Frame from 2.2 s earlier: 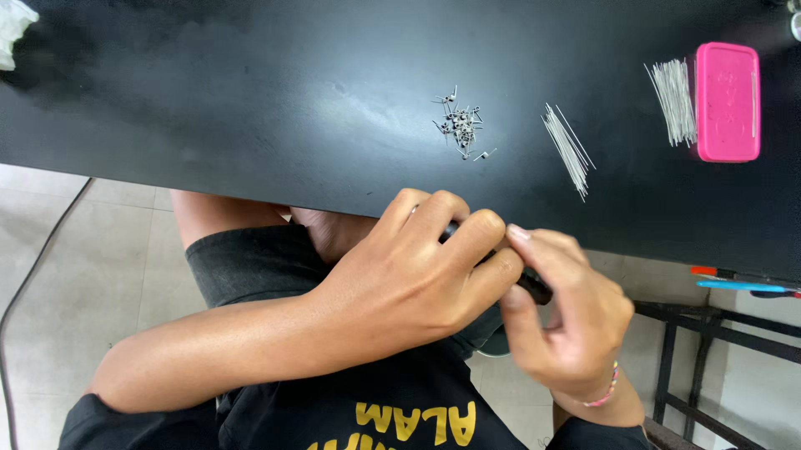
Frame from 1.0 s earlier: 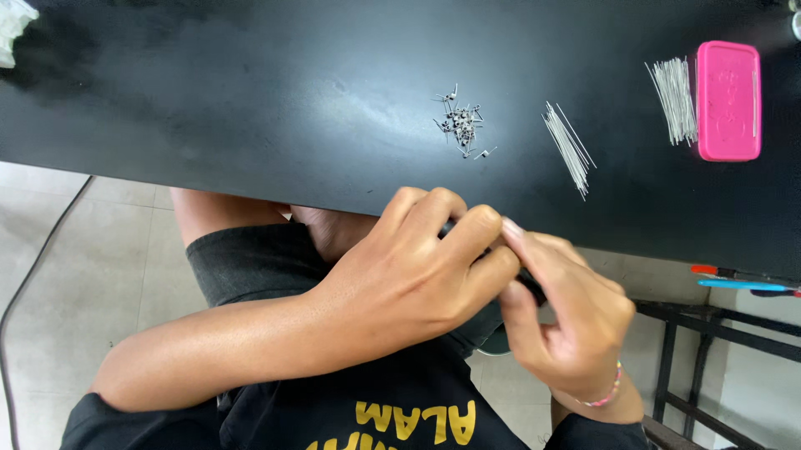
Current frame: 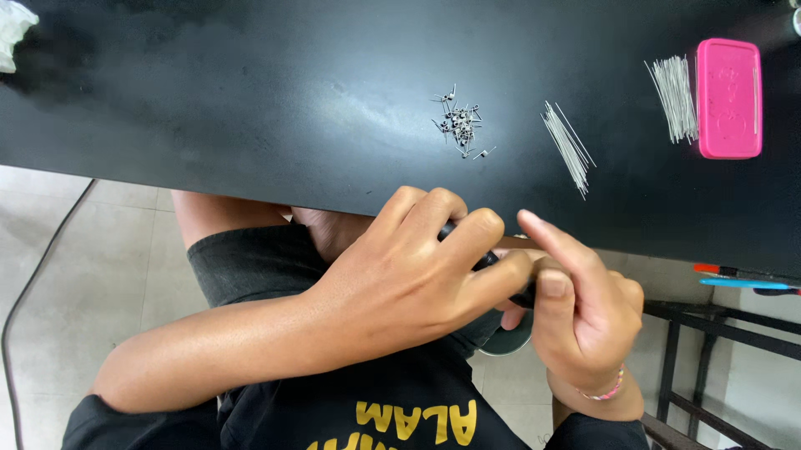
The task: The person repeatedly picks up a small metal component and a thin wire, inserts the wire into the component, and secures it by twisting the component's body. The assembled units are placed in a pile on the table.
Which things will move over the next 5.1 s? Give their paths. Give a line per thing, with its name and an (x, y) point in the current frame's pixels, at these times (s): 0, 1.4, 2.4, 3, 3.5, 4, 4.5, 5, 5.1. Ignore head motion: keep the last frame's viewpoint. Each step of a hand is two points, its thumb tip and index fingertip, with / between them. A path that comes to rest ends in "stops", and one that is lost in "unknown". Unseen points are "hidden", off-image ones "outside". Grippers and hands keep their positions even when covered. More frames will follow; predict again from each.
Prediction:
black-handled tool with metal pin: (466, 245) hidden (497, 301) (501, 288) (505, 246) (498, 258) (502, 255) (480, 232) (479, 230)
black twisting tool: (524, 295) (596, 185) hidden hidden (566, 238) (557, 270) (531, 272) (536, 266) (537, 276)
thin metal wire: hidden hidden (536, 306) (541, 311) (547, 203) (543, 215) (510, 319) hidden hidden
left hand: (503, 252)/(498, 258) (473, 163)/(433, 119) (489, 280)/(497, 269) (505, 296)/(514, 274) (498, 248)/(529, 232) (508, 271)/(528, 252) (516, 266)/(508, 260) (504, 232)/(508, 238) (516, 247)/(520, 240)
right hand: (555, 267)/(529, 215) (588, 158)/(585, 164) (586, 306)/(573, 300) (563, 325)/(562, 319) (573, 251)/(564, 215) (572, 280)/(562, 265) (546, 231)/(558, 285) (521, 268)/(545, 275) (540, 280)/(545, 267)

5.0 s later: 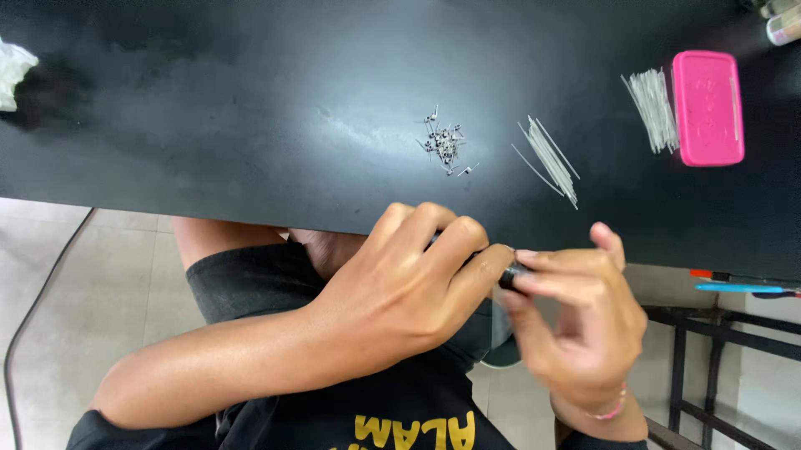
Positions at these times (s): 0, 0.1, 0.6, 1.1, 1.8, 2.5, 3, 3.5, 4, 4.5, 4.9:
black-handled tool with metal pin: (456, 247) (454, 247) (444, 242) (449, 258) (447, 263) (458, 268) (452, 269) (452, 266) (424, 240) (453, 258) (452, 263)
black twisting tool: (516, 278) (517, 288) (516, 294) (516, 300) (517, 308) (514, 298) (516, 316) (513, 306) (508, 282) (513, 288) (532, 293)
left hand: (478, 247)/(482, 253) (490, 262)/(494, 255) (483, 260)/(462, 287) (494, 270)/(488, 266) (480, 263)/(459, 293) (468, 254)/(483, 264) (487, 270)/(484, 290) (470, 260)/(467, 289) (472, 256)/(454, 274) (469, 246)/(474, 262) (495, 297)/(508, 262)
right hand: (502, 280)/(524, 287) (518, 292)/(524, 279) (549, 261)/(533, 212) (532, 292)/(505, 227) (540, 276)/(524, 229) (502, 306)/(519, 257) (536, 277)/(503, 240) (538, 289)/(492, 219) (498, 291)/(547, 241) (514, 307)/(533, 227) (537, 241)/(489, 205)

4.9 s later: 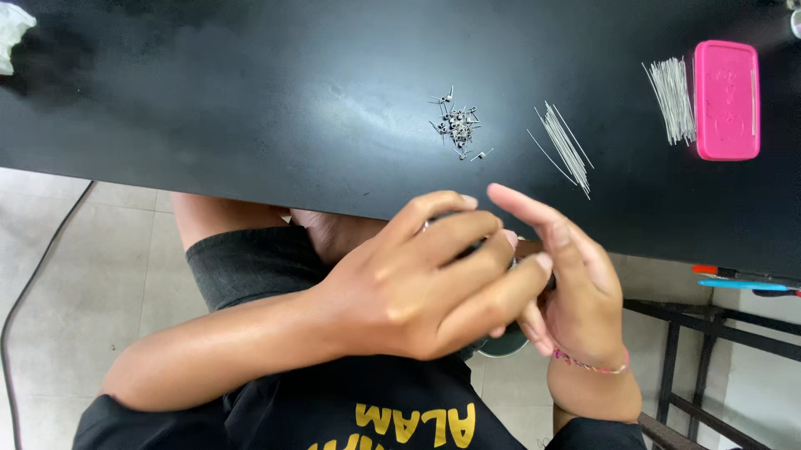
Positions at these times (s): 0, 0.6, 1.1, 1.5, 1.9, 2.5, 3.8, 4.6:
black-handled tool with metal pin: (473, 247) (455, 240) (484, 187) (509, 140) (496, 226) (494, 263) (486, 238) hidden
black twisting tool: (548, 283) (602, 210) (594, 185) (591, 250) hidden hidden (547, 260) (530, 277)
thin metal wire: hidden hidden hidden (528, 211) (531, 238) (537, 292) (536, 198) hidden
left hand: (519, 284)/(532, 248) (473, 272)/(478, 221) (468, 154)/(431, 118) (513, 179)/(506, 180) (490, 221)/(486, 209) (504, 273)/(503, 262) (502, 259)/(539, 241) (508, 241)/(507, 244)
right hand: (557, 229)/(506, 191) (602, 223)/(636, 195) (588, 155)/(585, 165) (533, 221)/(532, 233) (588, 249)/(587, 253) (566, 311)/(566, 301) (528, 262)/(555, 235) (518, 287)/(539, 263)

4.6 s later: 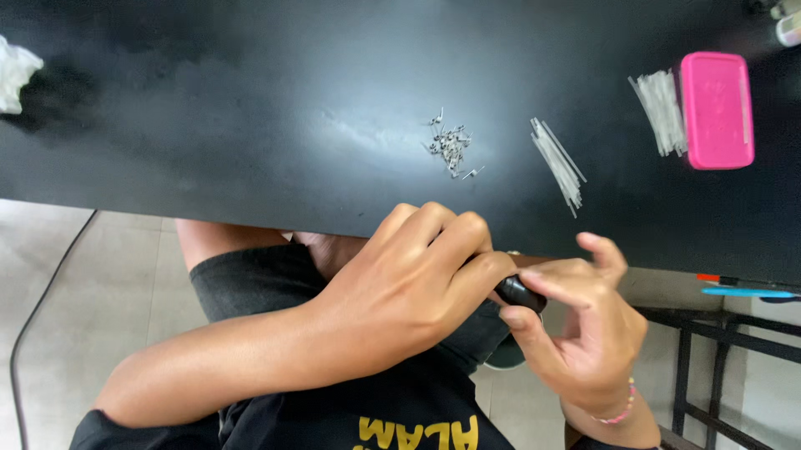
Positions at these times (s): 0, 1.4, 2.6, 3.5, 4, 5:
black-handled tool with metal pin: hidden hidden (426, 240) (453, 261) (446, 263) (442, 260)
black twisting tool: (521, 294) (514, 288) (504, 288) (514, 290) (511, 311) (590, 239)
thin metal wire: hidden (504, 243) hidden hidden hidden (465, 268)
left hand: (494, 262)/(494, 264) (467, 260)/(470, 266) (477, 260)/(455, 275) (484, 274)/(487, 262) (481, 262)/(463, 285) (457, 281)/(465, 234)
right hand: (509, 305)/(529, 280) (486, 300)/(504, 270) (506, 288)/(551, 244) (538, 313)/(534, 249) (544, 276)/(522, 227) (595, 249)/(626, 232)

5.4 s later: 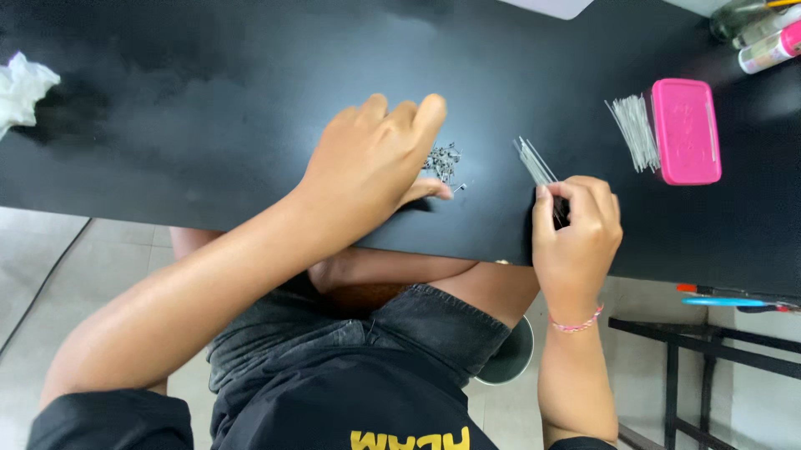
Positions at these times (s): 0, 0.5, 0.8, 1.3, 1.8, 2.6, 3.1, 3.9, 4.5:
black-handled tool with metal pin: (449, 235) (472, 198) (446, 252) (464, 323) (471, 312) (468, 283) (450, 268) (441, 262) (434, 258)
black twisting tool: (561, 210) (551, 276) hidden hidden hidden (521, 293) (507, 289) (500, 291) (509, 304)
thin metal wire: hidden (496, 249) (511, 257) (507, 337) (506, 331) (507, 238) (486, 334) (513, 250) hidden
left hand: (439, 206)/(414, 136) (480, 231)/(472, 231) (450, 258)/(444, 242) (454, 303)/(455, 294) (467, 320)/(508, 327) (476, 291)/(494, 270) (487, 279)/(481, 265) (468, 268)/(485, 260) (468, 261)/(461, 280)
right hand: (548, 187)/(549, 194) (502, 244)/(503, 256) (553, 278)/(549, 274) (541, 339)/(533, 333) (525, 335)/(525, 328) (518, 301)/(537, 277) (499, 243)/(495, 301) (482, 298)/(501, 303) (496, 296)/(490, 264)

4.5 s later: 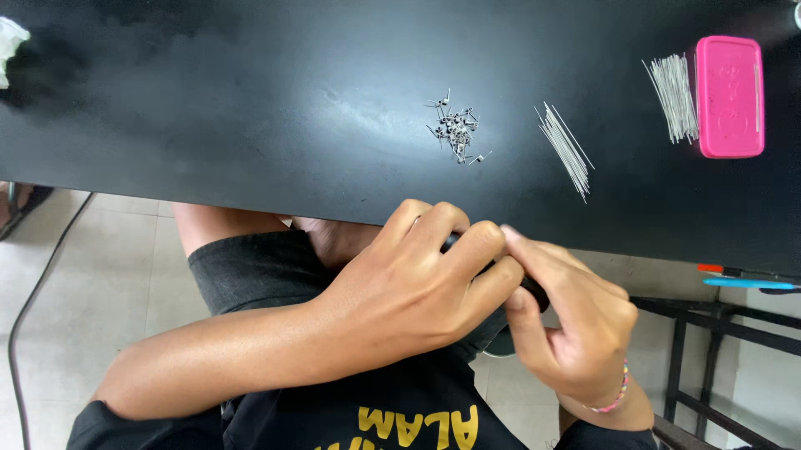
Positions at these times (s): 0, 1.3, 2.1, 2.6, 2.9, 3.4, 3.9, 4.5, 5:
black-handled tool with metal pin: (453, 243) (447, 244) (463, 255) (464, 259) (465, 254) (461, 254) (443, 248) (442, 252) (472, 208)
black twisting tool: (533, 292) (516, 307) (524, 303) (526, 303) (512, 278) (519, 300) (538, 290) (605, 233) (590, 185)
left hand: (492, 247)/(482, 267) (499, 261)/(486, 270) (482, 247)/(489, 271) (483, 248)/(470, 288) (478, 250)/(489, 257) (482, 246)/(488, 276) (514, 321)/(512, 286) (462, 269)/(472, 220) (468, 176)/(420, 110)
right hand: (519, 284)/(513, 247) (543, 292)/(511, 216) (550, 284)/(523, 217) (545, 275)/(482, 222) (510, 296)/(527, 272) (550, 272)/(527, 225) (579, 248)/(488, 209) (593, 246)/(629, 231) (582, 158)/(581, 166)

